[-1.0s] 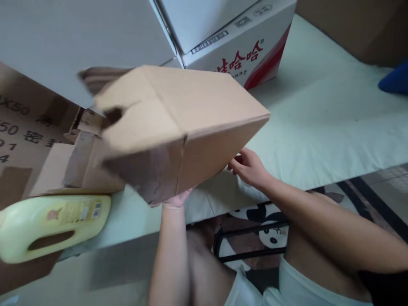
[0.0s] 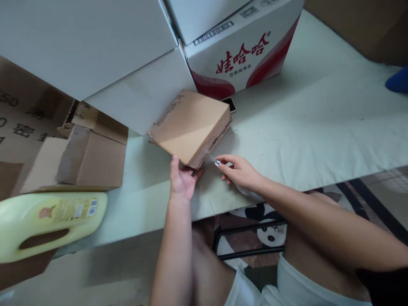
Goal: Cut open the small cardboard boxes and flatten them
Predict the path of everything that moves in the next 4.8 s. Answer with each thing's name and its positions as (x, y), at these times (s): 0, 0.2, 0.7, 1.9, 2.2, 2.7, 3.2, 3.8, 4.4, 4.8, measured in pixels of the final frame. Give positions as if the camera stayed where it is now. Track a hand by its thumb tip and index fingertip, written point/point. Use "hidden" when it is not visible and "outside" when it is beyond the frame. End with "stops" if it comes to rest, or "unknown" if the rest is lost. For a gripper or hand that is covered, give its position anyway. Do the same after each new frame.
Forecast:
white utility knife: (228, 174) (228, 174) (229, 177) (229, 175) (226, 179) (221, 180) (221, 185) (223, 179) stops
left hand: (172, 155)/(184, 151) (178, 155)/(185, 151) (177, 160)/(185, 150) (176, 164)/(182, 150) (184, 164)/(187, 151) (184, 163)/(191, 152) unknown
right hand: (217, 167)/(212, 162) (217, 166)/(212, 162) (218, 164)/(214, 164) (219, 162)/(217, 163) (218, 166)/(215, 166) (215, 168)/(214, 168) (212, 174)/(212, 176) (215, 169)/(213, 169) stops

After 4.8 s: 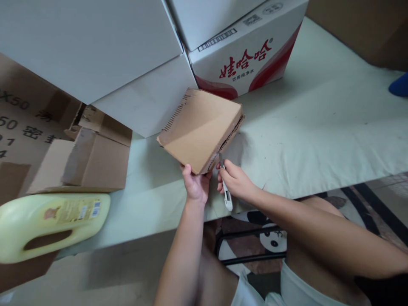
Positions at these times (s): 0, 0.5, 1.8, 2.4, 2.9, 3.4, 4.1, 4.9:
white utility knife: (225, 182) (225, 182) (225, 183) (225, 182) (225, 182) (225, 183) (226, 181) (238, 163)
left hand: (187, 163)/(197, 153) (186, 163)/(195, 153) (183, 163)/(198, 152) (183, 163)/(199, 154) (182, 163)/(198, 154) (181, 164)/(199, 154) (180, 164)/(197, 155) (175, 165)/(193, 152)
right hand: (219, 172)/(218, 171) (219, 171)/(217, 172) (217, 176)/(217, 175) (218, 176)/(217, 175) (217, 177)/(218, 176) (216, 178)/(218, 176) (217, 176)/(218, 175) (227, 162)/(230, 160)

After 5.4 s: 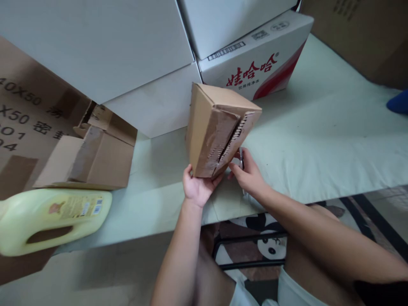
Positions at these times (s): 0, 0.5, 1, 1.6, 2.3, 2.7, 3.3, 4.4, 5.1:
small brown cardboard box: (220, 129) (209, 129) (202, 129) (206, 129) (206, 131) (206, 131) (206, 131) (204, 132) (195, 137)
left hand: (194, 163)/(208, 157) (217, 174)/(202, 155) (208, 167)/(197, 156) (211, 169)/(198, 155) (210, 172)/(197, 157) (210, 174)/(197, 158) (210, 174)/(198, 158) (208, 170)/(190, 159) (206, 171)/(189, 168)
right hand: (229, 162)/(231, 154) (231, 164)/(230, 153) (231, 168)/(228, 158) (231, 170)/(231, 161) (229, 171)/(231, 165) (229, 171)/(231, 166) (229, 172)/(231, 167) (226, 170)/(225, 152) (224, 172)/(222, 157)

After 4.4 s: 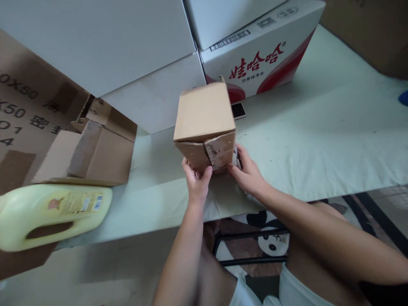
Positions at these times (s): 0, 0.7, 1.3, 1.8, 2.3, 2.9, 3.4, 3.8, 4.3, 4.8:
small brown cardboard box: (205, 126) (196, 131) (177, 136) (186, 142) (179, 142) (183, 137) (178, 132) (188, 122) (188, 120) (183, 121)
white utility knife: (242, 171) (238, 170) (239, 168) (242, 167) (236, 166) (218, 177) (211, 182) (215, 177) stops
left hand: (210, 166)/(191, 154) (208, 167)/(190, 164) (171, 169)/(163, 161) (176, 160)/(156, 160) (177, 163)/(159, 161) (182, 162)/(163, 159) (181, 164)/(163, 163) (191, 166)/(170, 166) (194, 167)/(174, 168) (191, 168)/(169, 169)
right hand: (228, 166)/(228, 147) (226, 168)/(224, 153) (227, 168)/(224, 156) (231, 165)/(229, 149) (228, 166)/(223, 167) (211, 177)/(204, 171) (209, 181)/(201, 176) (211, 178)/(212, 180) (214, 177)/(214, 180) (214, 178)/(215, 180)

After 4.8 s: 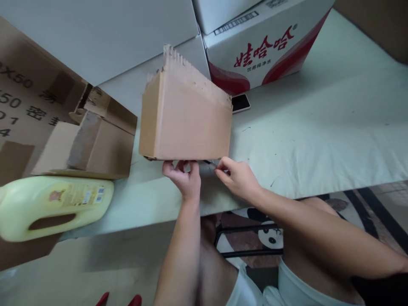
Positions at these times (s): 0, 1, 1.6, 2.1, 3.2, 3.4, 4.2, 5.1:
small brown cardboard box: (186, 110) (179, 133) (176, 137) (182, 139) (199, 144) (205, 140) (208, 137) (208, 135)
white utility knife: (221, 169) (218, 170) (241, 156) (268, 141) (266, 143) stops
left hand: (193, 161)/(170, 161) (177, 163)/(160, 160) (170, 170)/(154, 164) (167, 169)/(157, 166) unknown
right hand: (217, 171)/(218, 173) (216, 172)/(218, 173) (237, 157)/(235, 156) (248, 148)/(245, 144) (235, 162)/(225, 145) (228, 170)/(224, 144) (223, 169)/(220, 156) (221, 171)/(222, 162)

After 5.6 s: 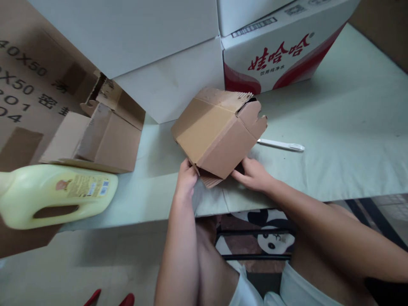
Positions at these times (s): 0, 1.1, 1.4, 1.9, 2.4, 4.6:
small brown cardboard box: (219, 134) (220, 137) (217, 136) (218, 140) (211, 142) (203, 143)
right hand: (230, 170)/(232, 164) (230, 172)/(230, 171) (237, 163)/(235, 159) (254, 152)/(251, 135) (251, 149)/(251, 143) (242, 156)/(247, 149)

